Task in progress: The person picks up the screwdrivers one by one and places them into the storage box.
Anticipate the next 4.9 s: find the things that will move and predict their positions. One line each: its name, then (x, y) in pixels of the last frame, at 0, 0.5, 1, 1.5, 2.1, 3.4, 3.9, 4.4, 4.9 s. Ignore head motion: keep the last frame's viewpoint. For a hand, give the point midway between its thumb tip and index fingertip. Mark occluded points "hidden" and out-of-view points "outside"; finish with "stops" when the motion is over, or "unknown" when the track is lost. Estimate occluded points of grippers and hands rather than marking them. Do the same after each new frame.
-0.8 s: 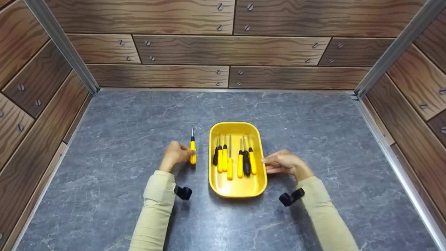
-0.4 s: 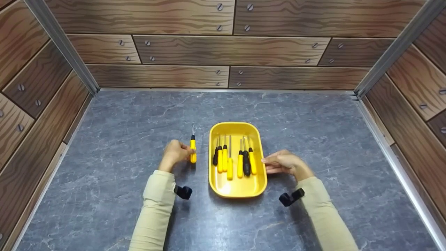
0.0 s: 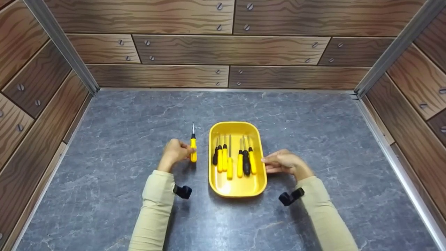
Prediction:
yellow-handled screwdriver with black collar: (194, 144) (195, 143) (197, 142) (201, 141) (205, 139) (216, 138) (219, 136) (226, 137) (229, 138)
left hand: (201, 154) (202, 152) (204, 151) (208, 150) (212, 149) (223, 148) (226, 146) (232, 147) (235, 149)

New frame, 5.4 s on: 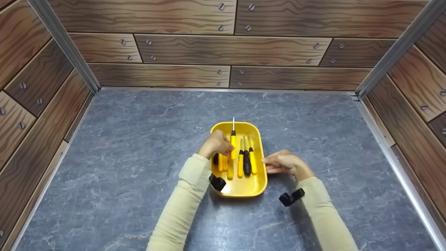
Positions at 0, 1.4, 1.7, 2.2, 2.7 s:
yellow-handled screwdriver with black collar: (233, 141) (235, 154) (236, 155) stops
left hand: (239, 152) (239, 160) stops

